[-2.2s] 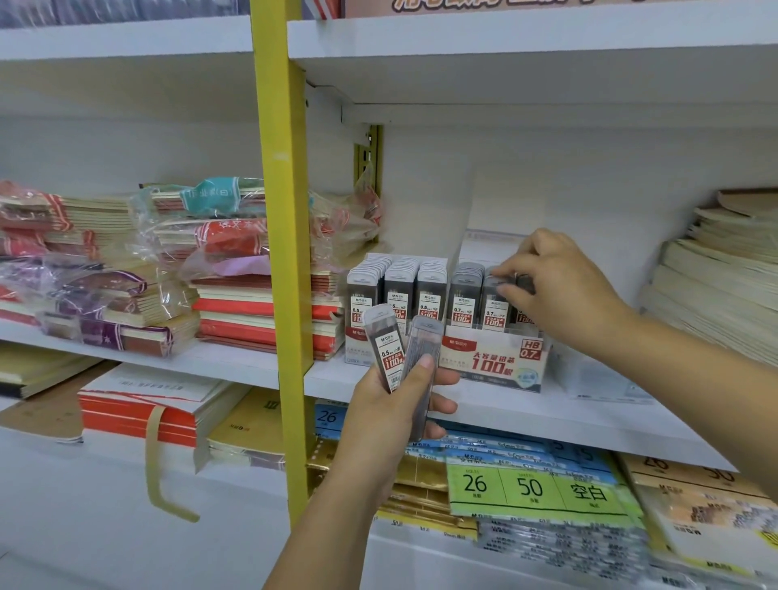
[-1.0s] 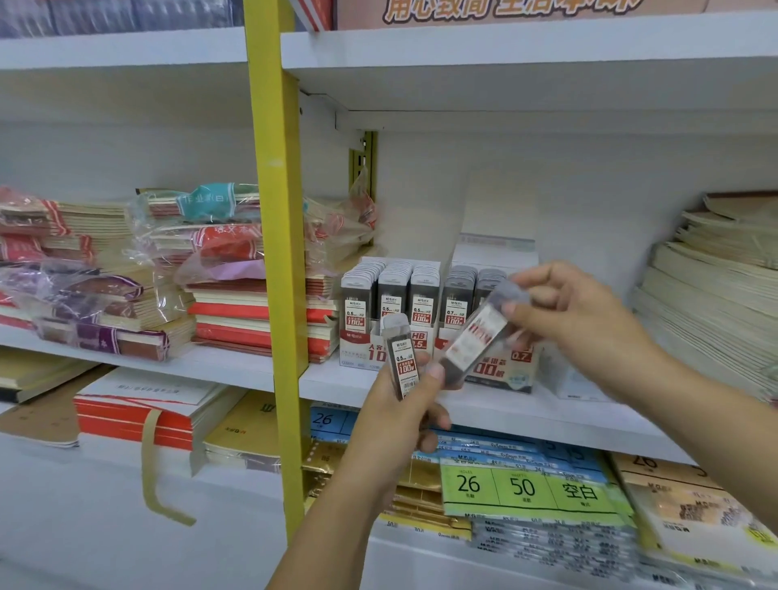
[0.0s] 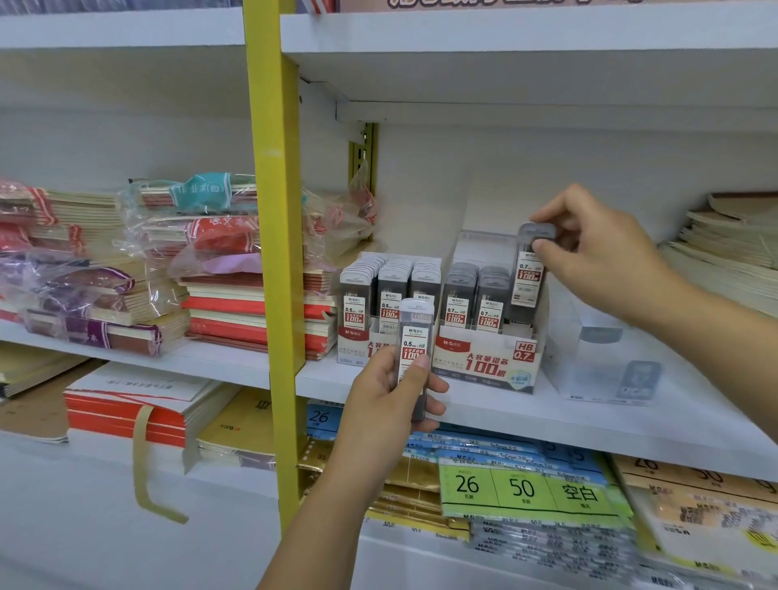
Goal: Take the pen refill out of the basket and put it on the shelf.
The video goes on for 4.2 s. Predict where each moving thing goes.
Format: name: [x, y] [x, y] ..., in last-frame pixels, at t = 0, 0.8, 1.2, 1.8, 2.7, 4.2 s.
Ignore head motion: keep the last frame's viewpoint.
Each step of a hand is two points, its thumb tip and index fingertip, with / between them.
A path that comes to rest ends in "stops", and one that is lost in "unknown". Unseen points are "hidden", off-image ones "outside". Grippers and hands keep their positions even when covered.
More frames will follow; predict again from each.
clear-capped 0.5 lead refill case: [415, 350] [445, 354] [509, 299] [394, 293] [389, 307] [389, 307]
grey lead refill case: [529, 273] hidden hidden hidden [524, 325] hidden
left hand: [421, 351]/[432, 351] [454, 356]/[465, 352] [445, 340]/[449, 321] [372, 363]/[355, 317] [474, 371]/[469, 315] outside
right hand: [532, 243]/[532, 224] [480, 304]/[464, 288] [530, 266]/[526, 256] [396, 267]/[400, 247] [526, 313]/[513, 298] outside

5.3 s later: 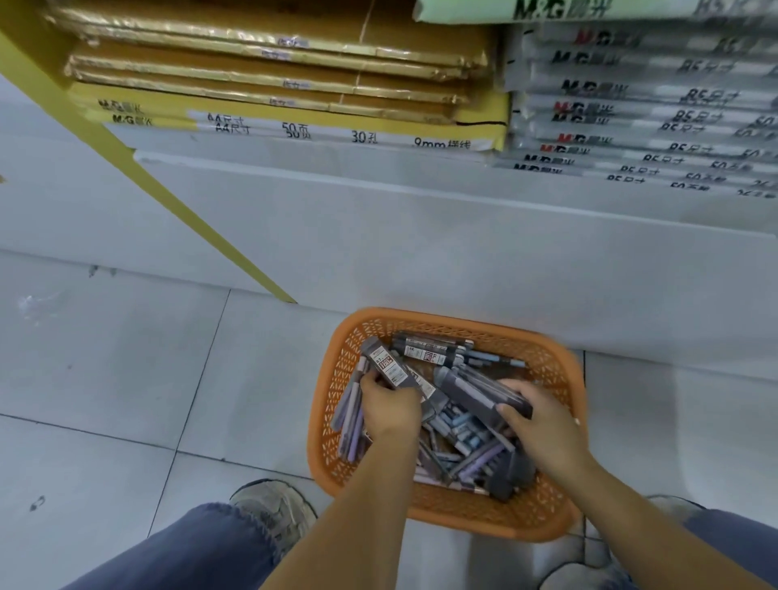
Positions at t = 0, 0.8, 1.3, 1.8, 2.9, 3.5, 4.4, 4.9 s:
grey lead refill case: [477, 392] [500, 366] [661, 369] hidden hidden hidden hidden hidden
left hand: [414, 383]/[387, 368] [407, 396]/[416, 360] [588, 377]/[528, 259] unknown
right hand: [498, 401]/[492, 385] [529, 379]/[530, 358] [618, 419]/[682, 404] unknown

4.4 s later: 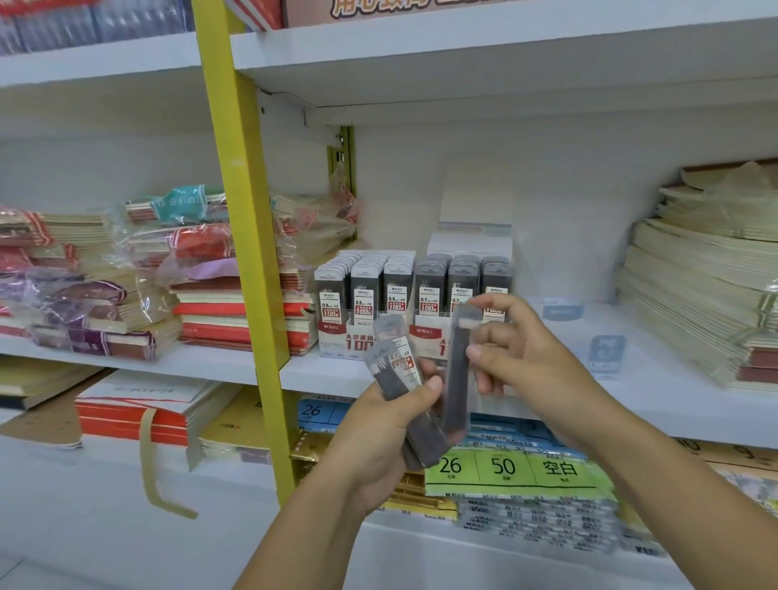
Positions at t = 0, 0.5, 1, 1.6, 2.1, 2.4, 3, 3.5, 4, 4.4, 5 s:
grey lead refill case: [458, 369] [457, 371] [499, 272] [495, 294] [495, 294] [495, 294] hidden hidden hidden hidden hidden
grey lead refill case: [402, 395] [404, 397] [396, 381] [423, 377] [468, 357] [454, 366] [501, 278] [483, 298] stops
grey lead refill case: [400, 355] [400, 341] [384, 334] [399, 362] [412, 378] [402, 375] [401, 359] [406, 355] [450, 256] [423, 302] [418, 283]
grey lead refill case: hidden hidden hidden hidden hidden hidden hidden [384, 374] [383, 391] [362, 374] [401, 365]
left hand: [446, 382]/[443, 370] [439, 389]/[429, 369] [428, 361]/[423, 387] [441, 380]/[443, 365] [452, 389]/[451, 384] [453, 404]/[442, 380] [406, 355]/[431, 373] [413, 353]/[423, 345] [393, 363]/[399, 353] [369, 352]/[378, 340] [413, 366]/[419, 344]
right hand: [465, 350]/[464, 305] [468, 351]/[459, 306] [505, 253]/[488, 222] [444, 341]/[436, 324] [473, 335]/[463, 318] [482, 334]/[475, 310] [514, 249]/[512, 229] [480, 282]/[465, 260] [471, 233]/[468, 223] [423, 277]/[424, 262] [400, 330]/[384, 304]

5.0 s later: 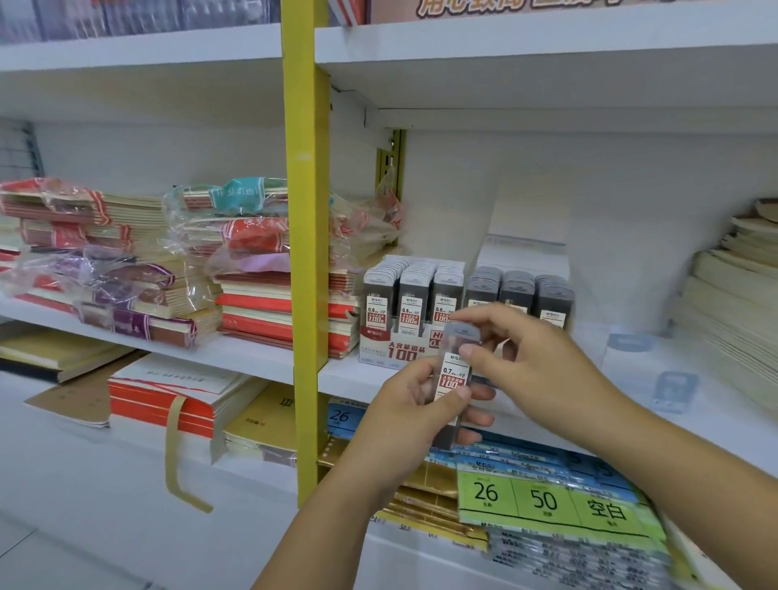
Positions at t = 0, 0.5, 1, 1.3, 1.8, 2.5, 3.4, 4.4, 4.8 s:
grey lead refill case: [452, 381] [481, 312] [477, 318] stops
left hand: [465, 383]/[471, 360] [438, 381]/[435, 327] [438, 444]/[432, 387] outside outside outside outside outside outside
right hand: [457, 344]/[443, 315] [486, 283]/[488, 268] [517, 328]/[507, 296] outside outside outside outside outside outside

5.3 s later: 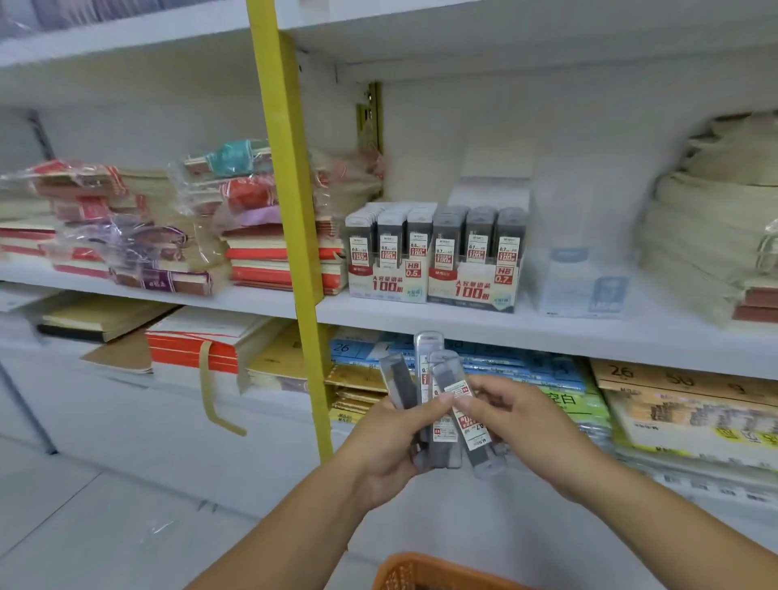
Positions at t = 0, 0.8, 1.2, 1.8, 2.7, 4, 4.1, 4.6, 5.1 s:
grey lead refill case: [466, 412] [465, 347] [481, 214] [443, 248] [435, 254] hidden hidden hidden hidden
grey lead refill case: [442, 420] [406, 373] [396, 330] [409, 316] [455, 208] [440, 249] stops
grey lead refill case: [429, 371] [392, 332] [371, 291] [384, 282] [381, 295] [465, 234] [482, 205] [501, 240] [496, 242]
grey lead refill case: [401, 389] [371, 347] [356, 311] [366, 299] [355, 307] [378, 314] [378, 313] [383, 311] [414, 330]
left hand: [459, 401]/[462, 389] [416, 352]/[414, 337] [398, 306]/[399, 292] [412, 294]/[412, 277] [389, 299]/[398, 289] [401, 302]/[417, 307] [398, 301]/[417, 310] [400, 304]/[421, 313] [439, 335]/[439, 302]
right hand: [454, 397]/[441, 387] [483, 349]/[475, 324] [500, 204]/[516, 177] [449, 228]/[442, 202] [474, 189]/[479, 168] [485, 215]/[491, 191] [499, 190]/[505, 167] [478, 232]/[476, 209] [428, 301]/[414, 292]

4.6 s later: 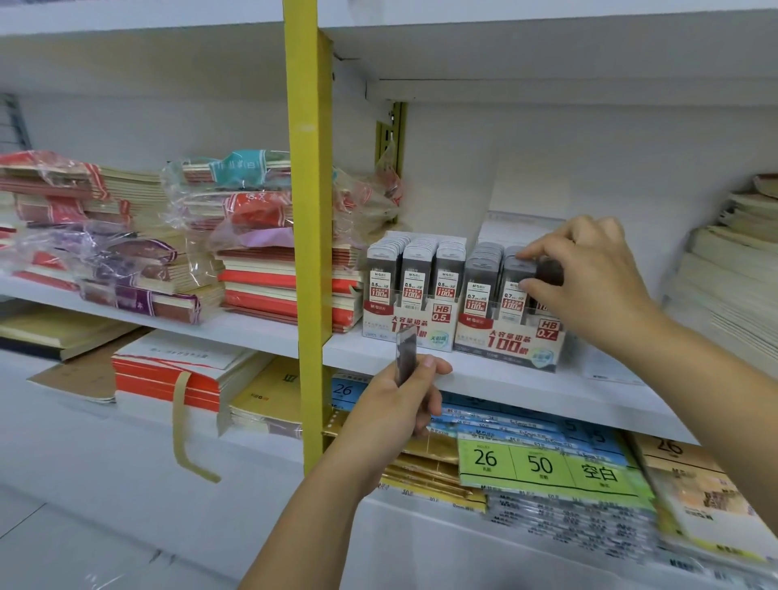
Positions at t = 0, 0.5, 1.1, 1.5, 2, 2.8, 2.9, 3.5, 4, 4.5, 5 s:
grey lead refill case: [407, 362] [452, 395] [474, 390] [567, 241] [549, 284] hidden hidden hidden hidden hidden hidden
left hand: [428, 356]/[452, 369] [480, 403]/[483, 363] [450, 372]/[450, 350] [465, 366]/[456, 314] [464, 376]/[454, 320] outside outside outside outside outside outside
right hand: [519, 277]/[518, 251] [471, 361]/[455, 349] [493, 391]/[495, 371] [560, 243]/[599, 183] [516, 276]/[518, 256] outside outside outside outside outside outside

